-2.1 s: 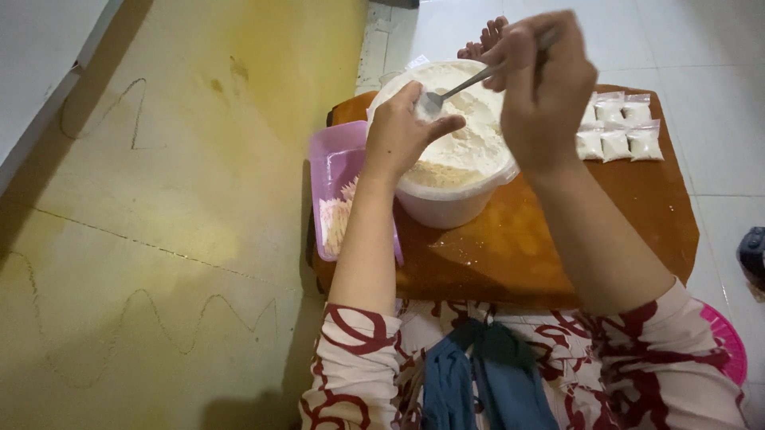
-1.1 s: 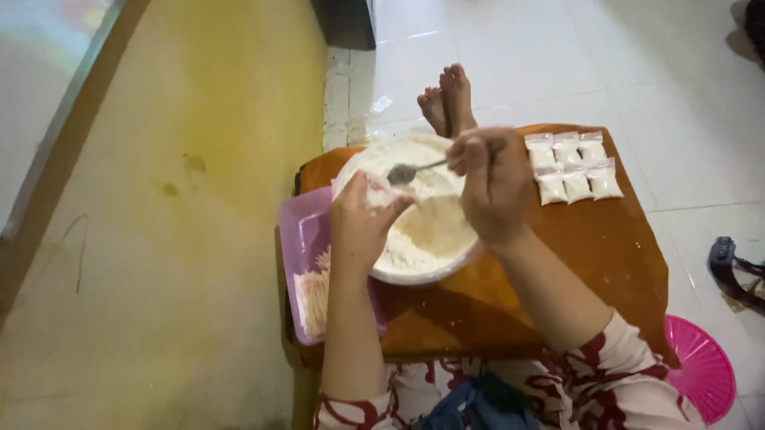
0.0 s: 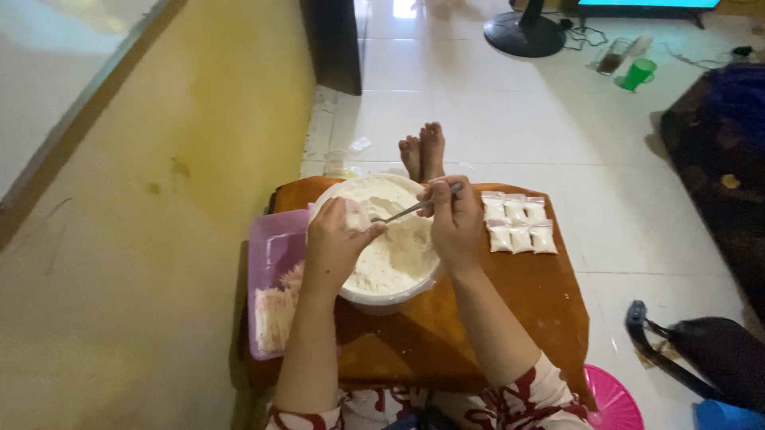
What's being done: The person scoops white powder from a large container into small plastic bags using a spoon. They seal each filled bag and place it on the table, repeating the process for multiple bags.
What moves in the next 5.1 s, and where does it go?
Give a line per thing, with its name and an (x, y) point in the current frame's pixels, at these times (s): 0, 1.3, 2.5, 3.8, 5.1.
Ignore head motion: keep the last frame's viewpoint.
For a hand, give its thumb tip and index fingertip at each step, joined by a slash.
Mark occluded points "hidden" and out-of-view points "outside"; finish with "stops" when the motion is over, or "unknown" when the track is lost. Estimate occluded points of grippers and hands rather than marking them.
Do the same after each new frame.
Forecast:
metal spoon: (412, 208) (420, 210) (396, 221) (436, 190) (438, 202)
left hand: (390, 228)/(353, 224) (384, 219)/(356, 215) (374, 220)/(356, 203) (385, 223)/(362, 209) (370, 214)/(358, 202)
right hand: (444, 181)/(431, 188) (450, 176)/(442, 182) (409, 196)/(410, 201) (477, 162)/(470, 167) (459, 185)/(458, 187)

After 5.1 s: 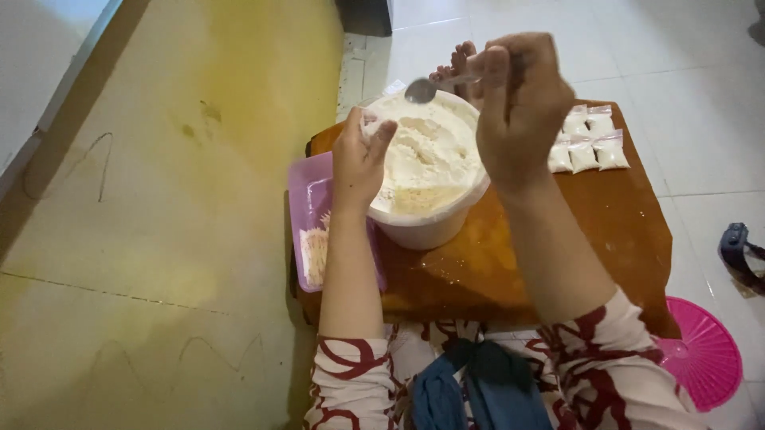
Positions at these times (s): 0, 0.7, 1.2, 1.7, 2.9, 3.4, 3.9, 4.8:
metal spoon: (464, 79) (440, 123) (438, 124) (426, 130) (435, 125) stops
right hand: (487, 50)/(487, 55) (470, 83)/(463, 92) (463, 86)/(458, 96) (442, 97)/(440, 105) (460, 87)/(455, 96) stops

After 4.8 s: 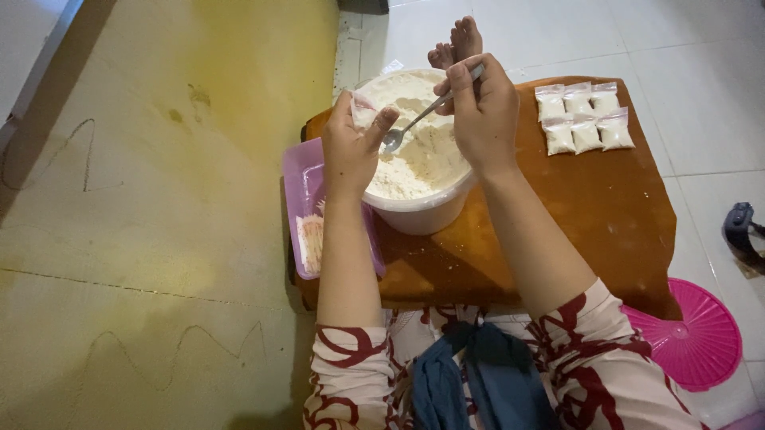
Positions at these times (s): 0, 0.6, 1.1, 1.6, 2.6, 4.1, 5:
metal spoon: (432, 107) (433, 108) (432, 108) (432, 108) (432, 108) (486, 53) (401, 113)
small clear zip bag: (363, 113) (363, 114) (363, 114) (363, 114) (363, 115) (387, 123) (376, 125)
left hand: (397, 110)/(375, 115) (398, 110)/(374, 116) (397, 109)/(375, 108) (395, 111)/(373, 117) (397, 111)/(376, 115) (420, 131)/(387, 131) (414, 127)/(390, 122)
right hand: (455, 66)/(451, 75) (457, 67)/(452, 75) (456, 66)/(451, 74) (457, 67)/(452, 75) (459, 67)/(452, 76) outside/(528, 0) (407, 106)/(409, 105)

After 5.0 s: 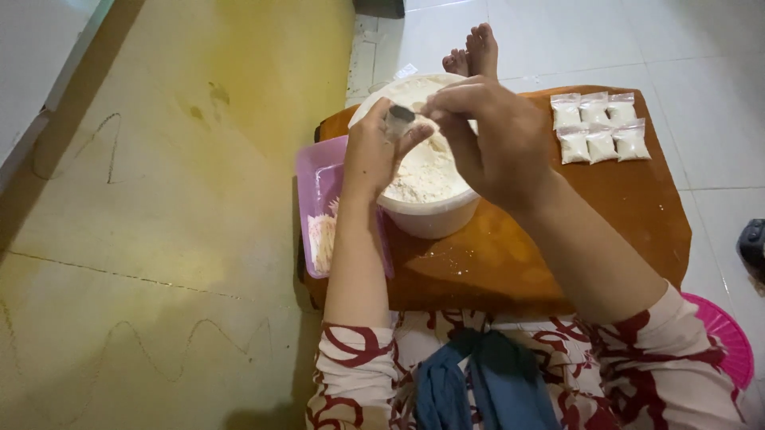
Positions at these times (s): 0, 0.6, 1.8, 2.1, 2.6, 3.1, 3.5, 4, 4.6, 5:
metal spoon: (428, 113) hidden hidden hidden (491, 93) stops
small clear zip bag: (397, 125) (395, 115) (416, 116) (422, 127) (421, 127) (419, 131) (416, 127) (415, 131) stops
left hand: (435, 129)/(410, 123) (421, 113)/(393, 114) (435, 131)/(398, 104) (405, 108)/(405, 117) (401, 106)/(402, 112) (401, 108)/(400, 114) (397, 107)/(400, 113) (395, 107)/(399, 113) (400, 109)/(403, 117) (404, 108)/(407, 117)
right hand: (435, 107)/(438, 106) (432, 103)/(431, 112) (437, 102)/(438, 107) (440, 106)/(444, 110) (438, 107)/(439, 111) (437, 108)/(440, 111) (433, 111)/(439, 111) (428, 118)/(435, 99) (437, 119)/(434, 92) (433, 120)/(427, 95)

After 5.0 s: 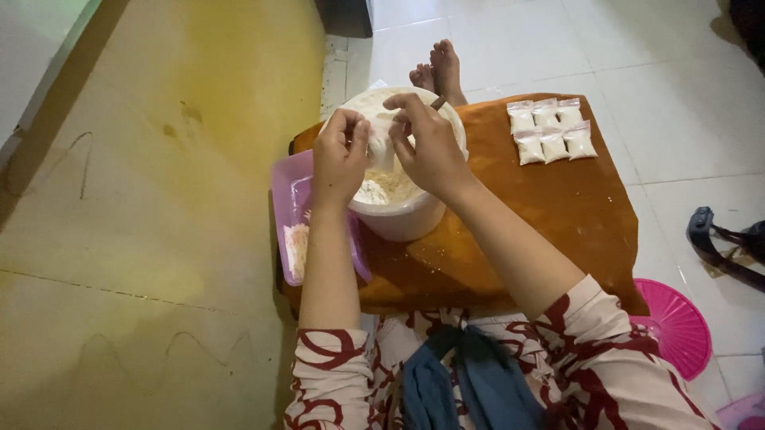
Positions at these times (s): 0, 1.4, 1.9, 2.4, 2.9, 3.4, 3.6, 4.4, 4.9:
left hand: (365, 119)/(369, 128) (368, 123)/(371, 131) (381, 134)/(377, 131) (382, 137)/(378, 128) (380, 138)/(374, 130) (376, 136)/(366, 130) (376, 137)/(362, 134) (356, 126)/(344, 131) (358, 124)/(344, 129)
right hand: (395, 130)/(386, 107) (389, 136)/(381, 108) (394, 133)/(386, 106) (395, 137)/(394, 103) (390, 142)/(387, 111) (392, 139)/(387, 114) (390, 139)/(386, 119) stops

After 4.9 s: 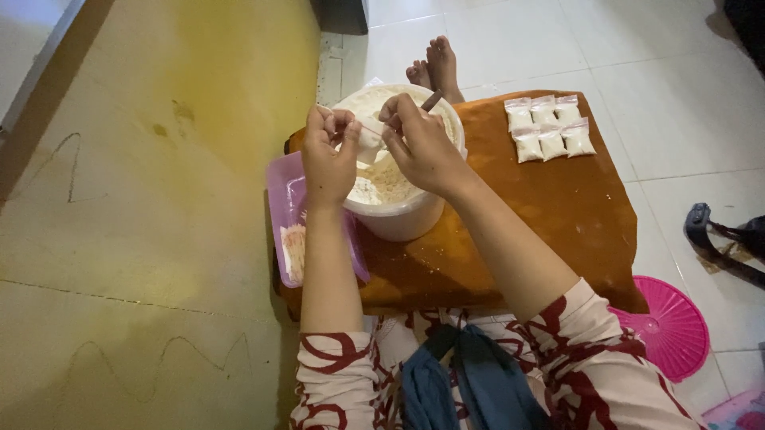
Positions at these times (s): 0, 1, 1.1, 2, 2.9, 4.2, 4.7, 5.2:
small clear zip bag: (369, 141) (375, 142) (376, 142) (381, 137) (380, 147) (374, 141) (375, 132) (497, 94)
left hand: (355, 122)/(341, 126) (366, 128)/(342, 132) (369, 130)/(343, 133) (364, 127)/(340, 134) (374, 136)/(348, 137) (355, 123)/(338, 141) (356, 122)/(337, 136) (366, 130)/(348, 136)
right hand: (388, 134)/(385, 118) (387, 137)/(388, 120) (388, 137)/(388, 123) (397, 121)/(403, 114) (386, 135)/(384, 116) (392, 126)/(397, 113) (367, 154)/(375, 114) (481, 116)/(509, 71)

